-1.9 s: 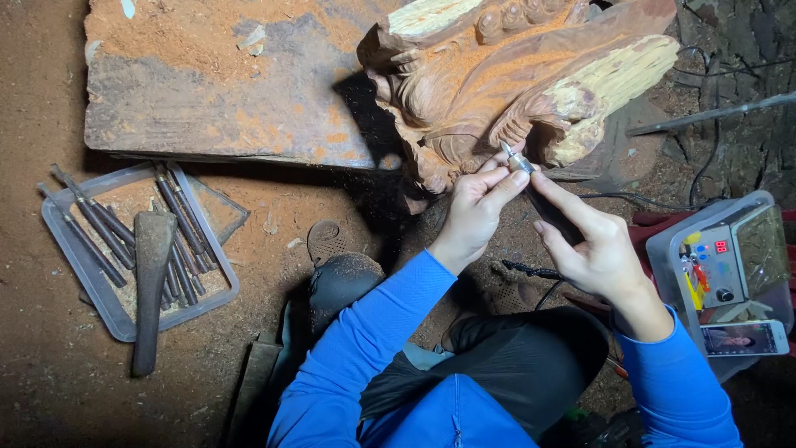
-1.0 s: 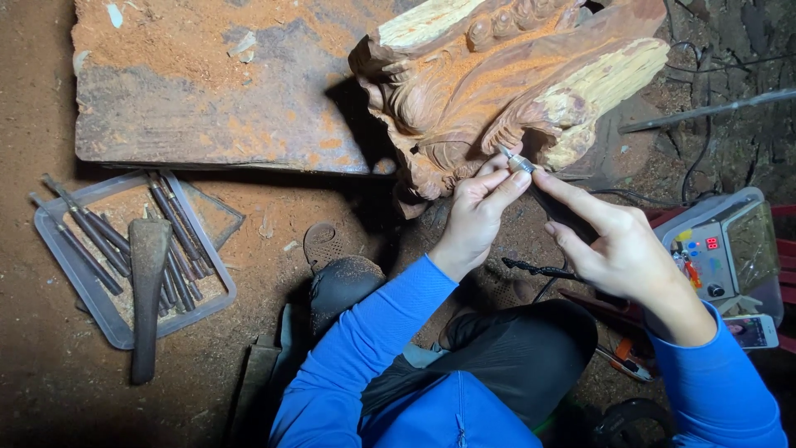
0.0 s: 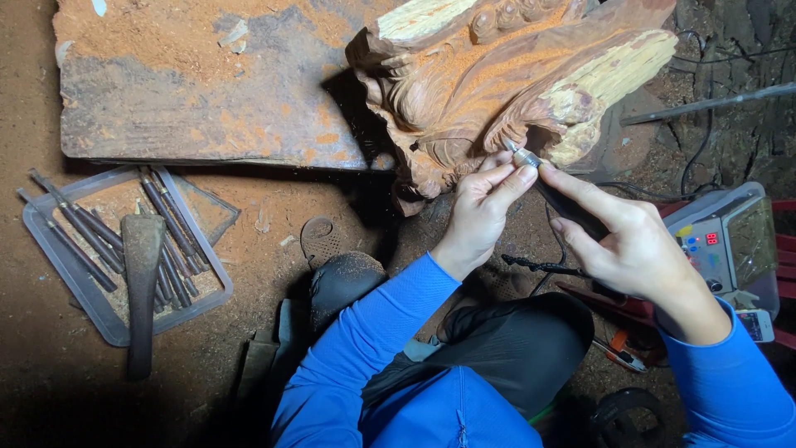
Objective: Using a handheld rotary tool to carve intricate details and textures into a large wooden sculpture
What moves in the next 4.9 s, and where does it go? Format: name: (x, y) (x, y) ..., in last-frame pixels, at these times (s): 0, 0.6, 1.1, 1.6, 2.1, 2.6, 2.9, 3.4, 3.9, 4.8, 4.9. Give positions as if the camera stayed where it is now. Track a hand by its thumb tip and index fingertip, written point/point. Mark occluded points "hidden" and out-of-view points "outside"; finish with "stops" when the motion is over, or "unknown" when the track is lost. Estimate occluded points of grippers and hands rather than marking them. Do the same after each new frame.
left hand: (533, 175)/(539, 171) (533, 177)/(540, 167) (533, 175)/(539, 172) (535, 174)/(542, 165) (538, 173)/(545, 165) (540, 174)/(547, 171) (536, 170)/(543, 167) (538, 170)/(545, 160) (536, 171)/(544, 165) (541, 165)/(546, 155) (540, 166)/(544, 153)

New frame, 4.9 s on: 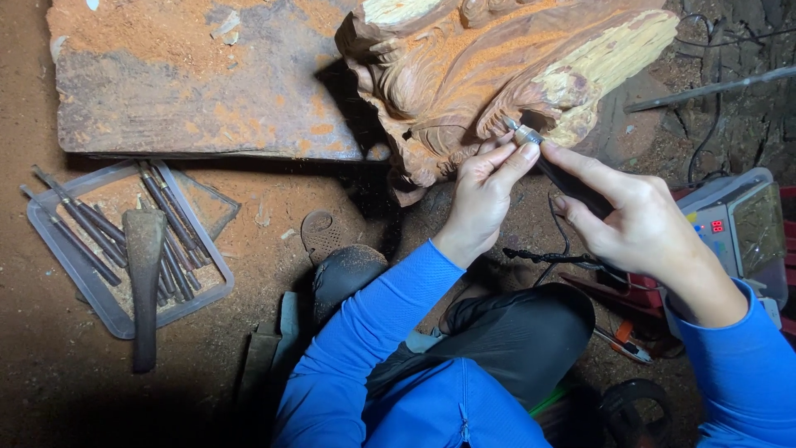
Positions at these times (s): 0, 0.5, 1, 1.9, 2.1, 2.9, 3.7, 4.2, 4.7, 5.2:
black handheld rotary carving tool: (568, 182) (570, 184) (572, 179) (579, 177) (577, 175) (541, 195) (535, 196) (536, 198) (543, 183) (541, 181)
left hand: (534, 153)/(538, 139) (536, 155)/(542, 143) (538, 147)/(545, 140) (544, 148)/(548, 136) (539, 148)/(545, 138) (526, 169)/(530, 158) (519, 166)/(526, 157) (522, 168)/(527, 157) (526, 164)/(528, 146) (525, 162)/(524, 142)
right hand: (569, 206)/(549, 148) (569, 206)/(552, 149) (568, 200)/(555, 146) (578, 199)/(564, 144) (579, 197)/(560, 143) (538, 210)/(533, 177) (528, 209)/(528, 173) (531, 210)/(529, 177) (534, 194)/(532, 168) (535, 191)/(532, 166)

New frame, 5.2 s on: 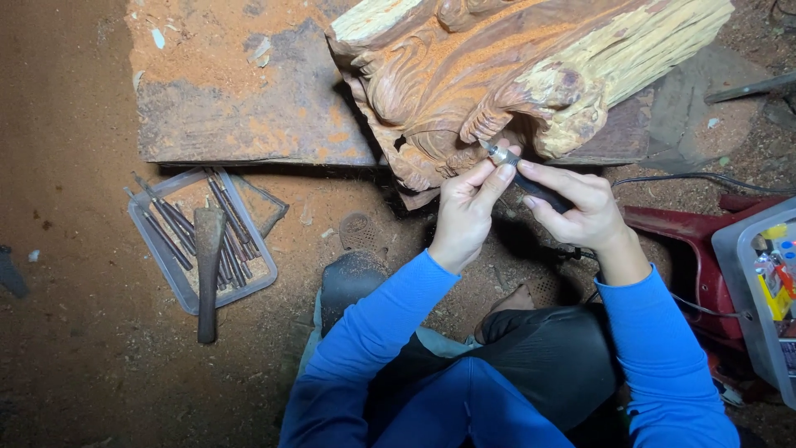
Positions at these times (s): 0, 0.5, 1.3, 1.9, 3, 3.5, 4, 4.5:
black handheld rotary carving tool: (532, 185) (538, 185) (546, 185) (551, 182) (558, 181) (560, 176) (555, 182) (485, 210)
left hand: (511, 166)/(513, 145) (515, 166)/(516, 146) (524, 164)/(526, 145) (519, 163)/(528, 143) (526, 160)/(536, 142) (526, 156)/(537, 140) (533, 162)/(543, 150) (478, 173)/(491, 165)
right hand: (530, 196)/(523, 169) (535, 197)/(526, 169) (542, 195)/(532, 168) (551, 196)/(542, 160) (557, 194)/(547, 159) (558, 191)/(547, 153) (550, 200)/(554, 160) (479, 221)/(487, 178)

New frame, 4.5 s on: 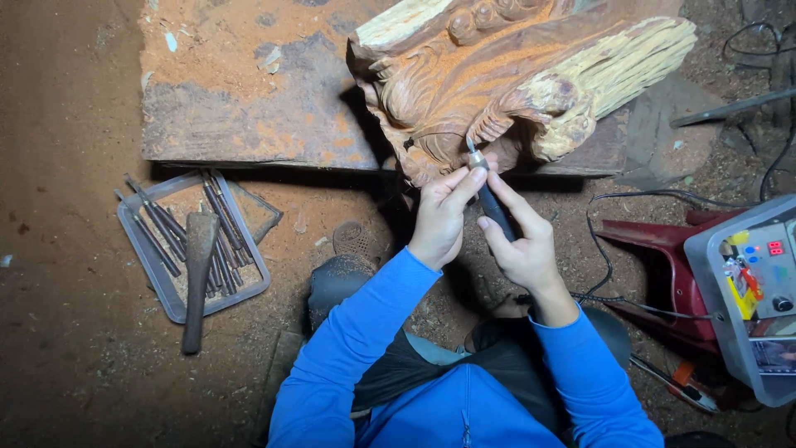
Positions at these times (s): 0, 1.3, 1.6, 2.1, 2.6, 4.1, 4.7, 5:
black handheld rotary carving tool: (490, 203) (493, 204) (492, 202) (496, 205) (501, 207) (522, 209) (582, 204) (582, 177)
left hand: (484, 169)/(495, 162) (491, 163)/(497, 171) (489, 161)/(495, 167) (493, 168)/(501, 171) (497, 174)/(504, 172) (515, 182)/(521, 166) (568, 173)/(579, 170) (551, 143)/(571, 137)
right hand: (484, 215)/(492, 173) (485, 219)/(498, 170) (485, 219)/(496, 169) (489, 220)/(500, 172) (494, 217)/(504, 174) (513, 219)/(521, 189) (576, 220)/(569, 180) (580, 191)/(560, 153)

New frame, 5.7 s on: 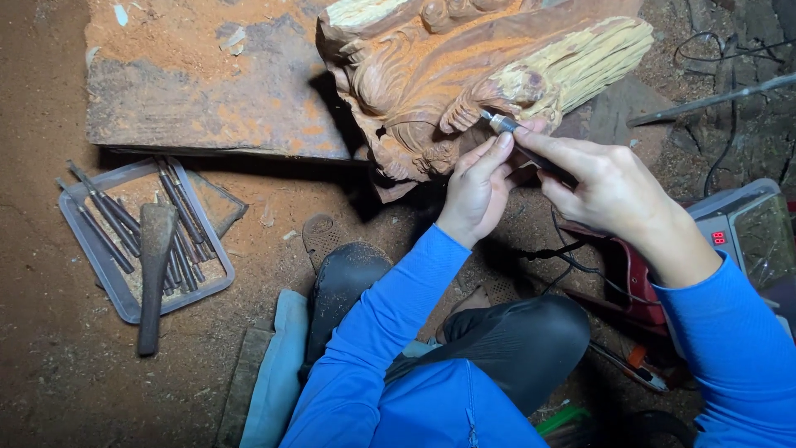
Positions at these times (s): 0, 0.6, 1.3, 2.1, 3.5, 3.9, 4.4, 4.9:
black handheld rotary carving tool: (539, 154) (541, 210) (482, 230) (480, 195) (480, 194) (481, 190) (479, 192) (485, 198)
left hand: (510, 138)/(533, 124) (535, 182)/(538, 184) (489, 210)/(493, 209) (481, 180)/(484, 183) (479, 179)/(481, 188) (477, 178)/(479, 182) (477, 179)/(476, 183) (487, 184)/(485, 182)
right hand: (549, 177)/(520, 132) (529, 223)/(546, 177) (466, 229)/(495, 198) (480, 194)/(469, 199) (477, 194)/(470, 199) (475, 192)/(471, 196) (475, 196)/(468, 199) (484, 200)/(475, 199)

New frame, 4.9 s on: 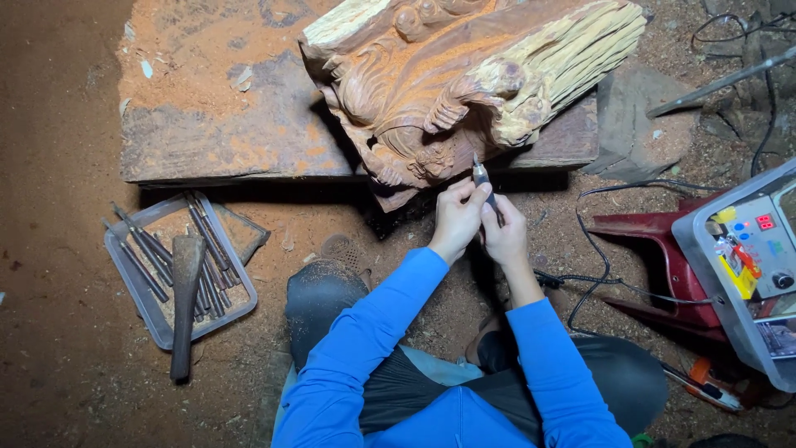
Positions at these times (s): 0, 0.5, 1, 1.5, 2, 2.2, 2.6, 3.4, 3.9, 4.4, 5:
black handheld rotary carving tool: (489, 199) (471, 241) (505, 272) (525, 255) (581, 158) (564, 144) (599, 122) (637, 172) (657, 174) (597, 179) (507, 212)
large carved wooden sculpture: (456, 75) (456, 75) (456, 75) (456, 75) (484, 61) (486, 50) (479, 67) (469, 93) stops
left hand: (488, 184)/(487, 183) (472, 204)/(485, 210) (520, 260)/(531, 261) (511, 272)/(513, 259) (312, 20)/outside (334, 49)/(327, 56) (369, 104)/(348, 88) (448, 349)/(451, 340) (536, 420)/(521, 368) outside (489, 233)/(482, 210)
right hand: (488, 202)/(480, 202) (506, 280)/(501, 277) (490, 309)/(495, 285) (491, 275)/(491, 284) (531, 159)/(533, 148) (523, 142)/(523, 139) (556, 118)/(554, 115) (603, 182)/(622, 172) (638, 191)/(637, 160) (586, 203)/(595, 182) (503, 228)/(513, 186)

